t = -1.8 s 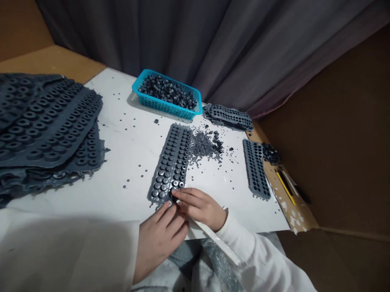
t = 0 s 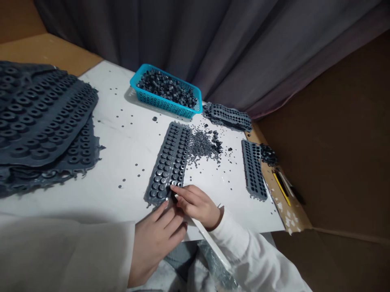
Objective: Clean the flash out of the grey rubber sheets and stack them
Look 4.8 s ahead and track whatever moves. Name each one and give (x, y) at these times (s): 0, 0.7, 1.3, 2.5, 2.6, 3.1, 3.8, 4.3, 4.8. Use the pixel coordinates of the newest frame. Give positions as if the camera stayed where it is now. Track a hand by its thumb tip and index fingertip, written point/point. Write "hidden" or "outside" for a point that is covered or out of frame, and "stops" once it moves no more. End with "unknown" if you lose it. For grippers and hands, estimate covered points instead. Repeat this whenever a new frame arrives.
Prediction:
thin white stick tool: (206, 235) (218, 208) (213, 218) (219, 211) (220, 208) (220, 211) (215, 215) (216, 216) (211, 231)
left hand: (171, 254)/(185, 226) (178, 242)/(186, 225) (173, 254)/(186, 225) (170, 256)/(187, 226) (175, 249)/(186, 228) (168, 198)/(171, 196) (169, 194)/(168, 196) stops
right hand: (179, 201)/(177, 205) (191, 194)/(188, 193) (183, 213)/(180, 210) (189, 196)/(186, 196) (191, 200)/(188, 199) (188, 206)/(185, 204) (185, 208)/(181, 205) (186, 207)/(183, 206) (181, 198)/(172, 191)

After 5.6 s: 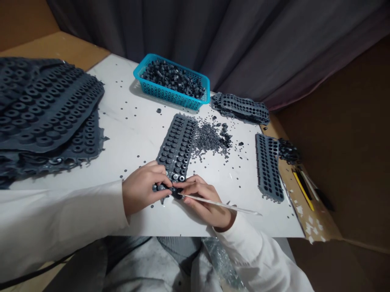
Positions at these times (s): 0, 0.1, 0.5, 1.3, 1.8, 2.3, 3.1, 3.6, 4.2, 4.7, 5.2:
thin white stick tool: (221, 205) (220, 206) (219, 210) (216, 222) (213, 223) (227, 202) (221, 214) (213, 227) (244, 203) (260, 160) (217, 210)
right hand: (185, 201)/(182, 198) (185, 201)/(182, 199) (184, 202)/(180, 199) (181, 199)/(179, 201) (184, 193)/(179, 194) (195, 190)/(192, 191) (187, 202)/(182, 201) (181, 197)/(173, 192) (213, 177)/(211, 174) (225, 144)/(223, 146) (184, 198)/(181, 197)

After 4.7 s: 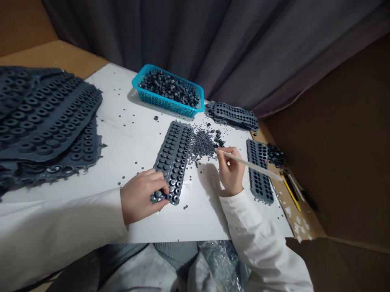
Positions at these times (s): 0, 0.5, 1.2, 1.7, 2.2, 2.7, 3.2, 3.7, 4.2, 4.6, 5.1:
thin white stick tool: (250, 165) (213, 213) (209, 224) (205, 221) (214, 207) (206, 233) (198, 230) (213, 220) (206, 233) (217, 213) (204, 236)
left hand: (167, 196)/(166, 195) (166, 196)/(163, 196) (165, 196)/(163, 196) (166, 197)/(164, 197) (165, 196)/(164, 196) (166, 201)/(161, 205) (163, 204)/(162, 203) (166, 200)/(161, 201) (168, 195)/(165, 197) stops
right hand: (219, 150)/(217, 152) (181, 203)/(179, 201) (179, 202)/(176, 203) (181, 190)/(176, 189) (183, 200)/(181, 199) (180, 196)/(176, 199) (181, 191)/(174, 189) (183, 198)/(181, 203) (185, 195)/(180, 195) (186, 198)/(183, 199) (180, 200)/(177, 202)

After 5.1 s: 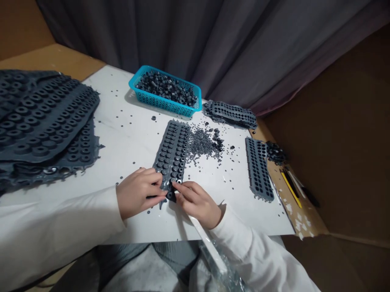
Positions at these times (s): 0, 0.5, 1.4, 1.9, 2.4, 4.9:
thin white stick tool: (203, 234) (212, 219) (201, 221) (212, 208) (213, 195) (220, 176)
right hand: (178, 199)/(176, 201) (181, 201)/(179, 200) (181, 187)/(180, 191) (181, 194)/(180, 194) (187, 176)/(181, 174) (197, 162)/(195, 160)

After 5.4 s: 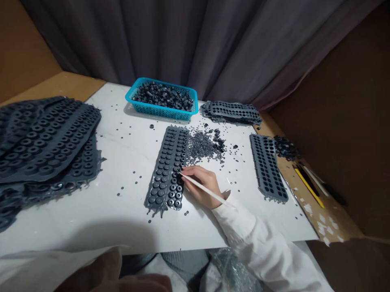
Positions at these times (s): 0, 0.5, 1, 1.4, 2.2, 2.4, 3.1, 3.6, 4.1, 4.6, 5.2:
thin white stick tool: (208, 191) (202, 202) (209, 188) (208, 188) (202, 191) (208, 180) (201, 187) (206, 174) (208, 166) (203, 174) (207, 158)
right hand: (184, 177)/(181, 176) (180, 181)/(178, 180) (185, 174)/(180, 174) (183, 177)/(180, 177) (186, 167)/(181, 166) (187, 165)/(183, 165) (187, 163)/(182, 161) (184, 165)/(181, 165) (189, 153)/(185, 153) (185, 155)/(180, 156) (185, 153)/(183, 153)

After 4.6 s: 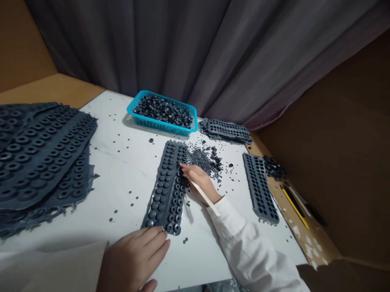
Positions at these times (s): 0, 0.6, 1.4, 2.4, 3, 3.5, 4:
thin white stick tool: (204, 195) (208, 179) (204, 188) (207, 170) (209, 171) (201, 182) (207, 165)
left hand: (149, 273)/(174, 244) (154, 267)/(173, 243) (153, 266)/(172, 244) (156, 267)/(173, 244) (163, 281)/(174, 244) (163, 276)/(174, 243) (161, 280)/(173, 245)
right hand: (186, 175)/(181, 175) (187, 172)/(184, 172) (188, 167)/(183, 165) (192, 158)/(187, 159) (187, 166)/(186, 167) (187, 163)/(181, 162) (188, 162)/(187, 163)

